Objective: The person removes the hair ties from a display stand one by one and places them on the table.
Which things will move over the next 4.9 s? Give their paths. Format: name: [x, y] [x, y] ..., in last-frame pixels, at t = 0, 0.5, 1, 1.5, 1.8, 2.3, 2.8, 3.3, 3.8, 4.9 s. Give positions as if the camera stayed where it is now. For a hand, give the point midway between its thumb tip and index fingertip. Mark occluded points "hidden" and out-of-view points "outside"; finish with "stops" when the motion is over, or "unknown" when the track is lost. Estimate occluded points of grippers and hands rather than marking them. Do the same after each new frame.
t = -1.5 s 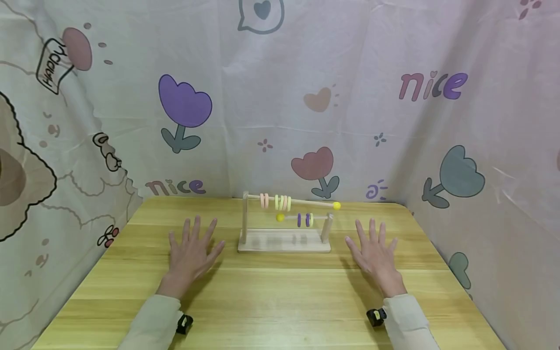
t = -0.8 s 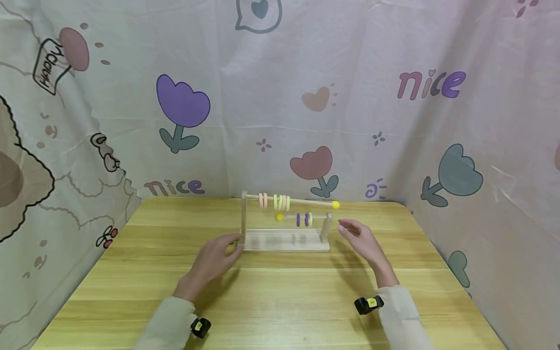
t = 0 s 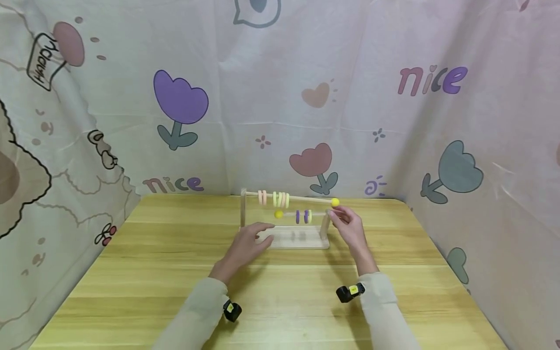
purple hair tie: [297, 217] [297, 217] [297, 217] [297, 217] [297, 217] [295, 216] [291, 215] [285, 216] [283, 216] [276, 215]
left hand: [268, 234] [277, 232] [286, 228] [291, 224] [293, 224] [293, 225] [288, 223] [281, 225] [278, 225] [271, 224]

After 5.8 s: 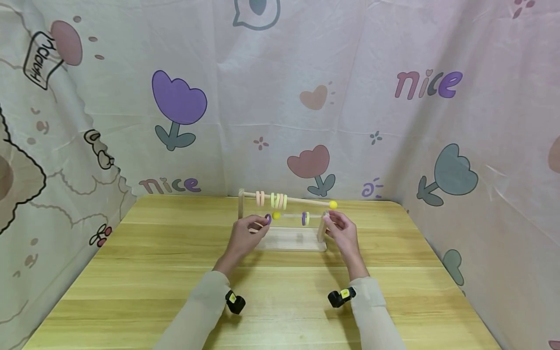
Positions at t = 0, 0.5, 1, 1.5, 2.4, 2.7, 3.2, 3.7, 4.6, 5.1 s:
purple hair tie: [268, 220] [266, 224] [260, 229] [252, 233] [236, 243] [229, 246] [214, 252] [205, 257] [191, 265] [188, 268]
left hand: [263, 228] [260, 231] [255, 236] [246, 241] [229, 252] [222, 255] [207, 261] [198, 265] [183, 274] [180, 278]

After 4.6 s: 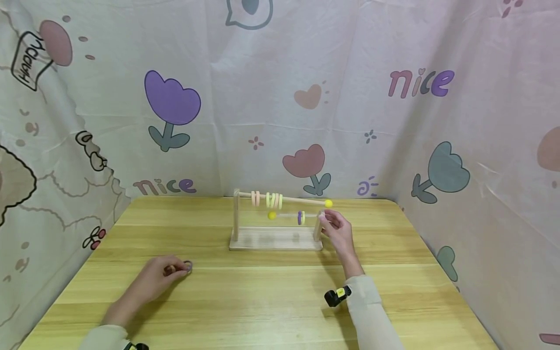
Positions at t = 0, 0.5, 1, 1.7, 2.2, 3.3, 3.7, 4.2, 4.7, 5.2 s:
left hand: [179, 276] [175, 280] [176, 281] [191, 268] [214, 264] [260, 246] [270, 239] [282, 232] [292, 226] [295, 225]

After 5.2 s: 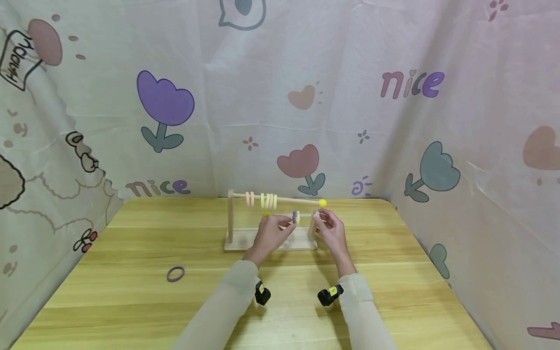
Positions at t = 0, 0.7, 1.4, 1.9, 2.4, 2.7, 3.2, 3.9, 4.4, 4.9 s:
purple hair tie: [294, 217] [293, 217] [288, 216] [284, 217] [279, 217] [275, 217] [270, 218] [263, 216] [261, 217] [258, 221]
left hand: [290, 225] [288, 222] [284, 222] [280, 223] [274, 223] [270, 224] [265, 225] [259, 223] [256, 224] [253, 227]

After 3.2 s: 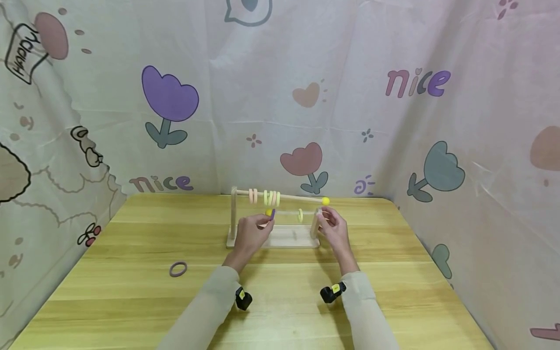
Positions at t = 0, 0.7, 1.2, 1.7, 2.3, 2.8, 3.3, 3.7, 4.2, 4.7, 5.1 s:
purple hair tie: [273, 215] [265, 213] [264, 214] [260, 218] [260, 224] [259, 233] [248, 239] [239, 247] [228, 253] [214, 255] [207, 259]
left hand: [268, 222] [261, 220] [259, 221] [256, 224] [255, 231] [253, 240] [242, 247] [233, 255] [222, 262] [207, 265] [200, 270]

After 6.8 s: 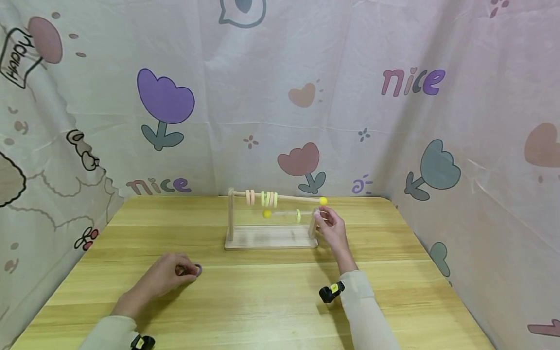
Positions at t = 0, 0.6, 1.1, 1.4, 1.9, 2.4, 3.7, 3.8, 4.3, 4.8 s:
left hand: [190, 279] [198, 263] [222, 258] [237, 251] [265, 238] [279, 230] [296, 224] [297, 223] [295, 220] [290, 220]

